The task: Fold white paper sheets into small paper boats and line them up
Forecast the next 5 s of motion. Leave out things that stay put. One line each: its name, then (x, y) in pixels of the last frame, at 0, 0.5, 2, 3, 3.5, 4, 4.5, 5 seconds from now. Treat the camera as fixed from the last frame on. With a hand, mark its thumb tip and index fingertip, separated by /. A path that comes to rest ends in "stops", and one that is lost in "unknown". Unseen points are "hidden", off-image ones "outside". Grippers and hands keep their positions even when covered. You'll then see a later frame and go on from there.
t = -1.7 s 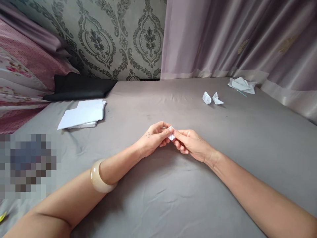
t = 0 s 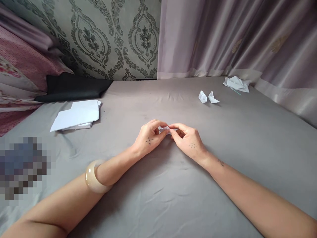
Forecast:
white paper boat: (165, 129) (165, 130) (167, 134) (166, 133) (166, 131) (167, 130) (168, 125) (169, 120)
left hand: (169, 130)/(169, 130) (165, 131)/(168, 131) (168, 133)/(166, 130) (161, 138)/(163, 137) (163, 134)/(167, 134) (163, 132)/(164, 135) (166, 130)/(163, 128) (168, 128)/(169, 119)
right hand: (170, 131)/(168, 128) (169, 130)/(168, 130) (173, 130)/(172, 130) (170, 137)/(172, 138) (171, 134)/(168, 134) (170, 134)/(169, 136) (169, 130)/(171, 131) (168, 129)/(171, 130)

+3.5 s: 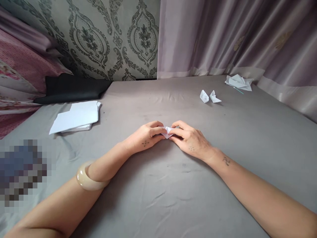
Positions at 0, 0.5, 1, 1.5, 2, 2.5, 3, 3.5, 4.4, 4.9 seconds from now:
white paper boat: (167, 132) (168, 131) (169, 127) (170, 122) (166, 125) (164, 124) (165, 125) (166, 127) (164, 125) (164, 129)
left hand: (164, 135)/(168, 136) (164, 133)/(165, 136) (168, 132)/(164, 130) (170, 130)/(170, 120) (167, 124)/(169, 126) (167, 124)/(167, 125) (164, 120)/(165, 126) (159, 117)/(162, 124) (166, 123)/(166, 126) (161, 118)/(160, 129)
right hand: (172, 136)/(169, 136) (171, 135)/(170, 138) (170, 131)/(172, 132) (169, 131)/(172, 131) (167, 132)/(169, 137) (166, 131)/(171, 131) (166, 132)/(166, 133) (168, 129)/(172, 135) (166, 129)/(167, 134) (165, 132)/(167, 138)

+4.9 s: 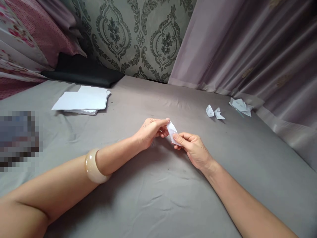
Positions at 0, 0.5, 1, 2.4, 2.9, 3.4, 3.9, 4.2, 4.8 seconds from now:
white paper boat: (173, 132) (174, 133) (173, 131) (180, 139) (178, 135) (173, 137) (170, 140) (170, 141) (170, 137)
left hand: (173, 120)/(169, 131) (176, 126)/(168, 133) (179, 128)/(171, 137) (177, 123)/(169, 137) (181, 134)/(177, 130) (175, 135)/(177, 131) (171, 137)/(174, 137) (169, 139)/(172, 138) (167, 138)/(166, 137)
right hand: (174, 135)/(173, 142) (175, 134)/(172, 142) (176, 132)/(171, 143) (179, 136)/(172, 144) (176, 136)/(179, 146) (178, 140)/(176, 146) (176, 138)/(176, 146) (176, 140)/(178, 148) (174, 138)/(174, 139)

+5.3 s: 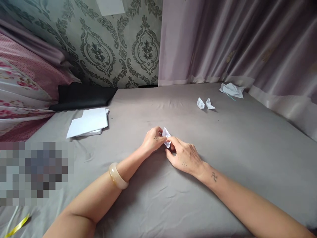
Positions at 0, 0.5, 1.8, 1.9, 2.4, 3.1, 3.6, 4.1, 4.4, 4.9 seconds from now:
white paper boat: (166, 138) (166, 137) (192, 103) (191, 102) stops
left hand: (164, 139)/(164, 137) (164, 135)/(164, 135) (163, 122)/(163, 131) (163, 122)/(163, 131) (163, 125)/(163, 132) (162, 135)/(162, 134) (162, 141)/(163, 139) (167, 130)/(160, 135) (169, 128)/(162, 136) (167, 126)/(160, 137)
right hand: (170, 150)/(167, 144) (170, 146)/(172, 152) (195, 108)/(193, 105) (195, 108)/(194, 104) (193, 121)/(190, 119) (183, 142)/(184, 132) (182, 154)/(181, 144) (182, 152)/(183, 146) (180, 143)/(180, 139) (191, 119)/(188, 113)

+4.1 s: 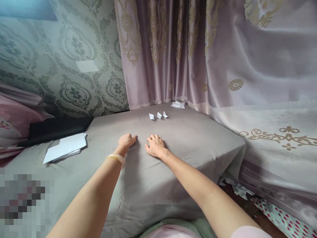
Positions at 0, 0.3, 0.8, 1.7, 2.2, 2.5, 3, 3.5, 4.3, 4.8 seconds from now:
left hand: (137, 136)/(133, 141) (138, 134)/(134, 141) (136, 132)/(132, 141) (135, 138)/(132, 144) (135, 138)/(133, 144) (135, 138)/(132, 144) (135, 137)/(132, 144) (135, 136)/(132, 143) (78, 137)/(77, 139) (75, 140)/(72, 140)
right hand: (146, 145)/(148, 142) (145, 140)/(146, 139) (152, 125)/(150, 122) (154, 119)/(154, 119) (155, 119)/(156, 117) (154, 120)/(154, 118) (155, 119)/(154, 120) (154, 121)/(156, 117) (138, 140)/(135, 141) (136, 140)/(134, 141)

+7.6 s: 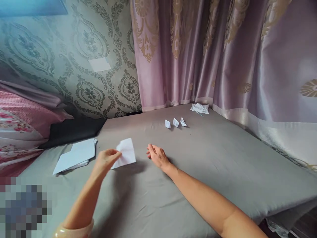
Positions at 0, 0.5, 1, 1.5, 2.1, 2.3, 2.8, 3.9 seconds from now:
right hand: (149, 146)/(145, 151) (153, 148)/(151, 150) (156, 146)/(156, 151) (157, 146)/(156, 147) (138, 157)/(139, 151) (139, 157)/(141, 150) (147, 166)/(145, 153) (157, 153)/(152, 153)

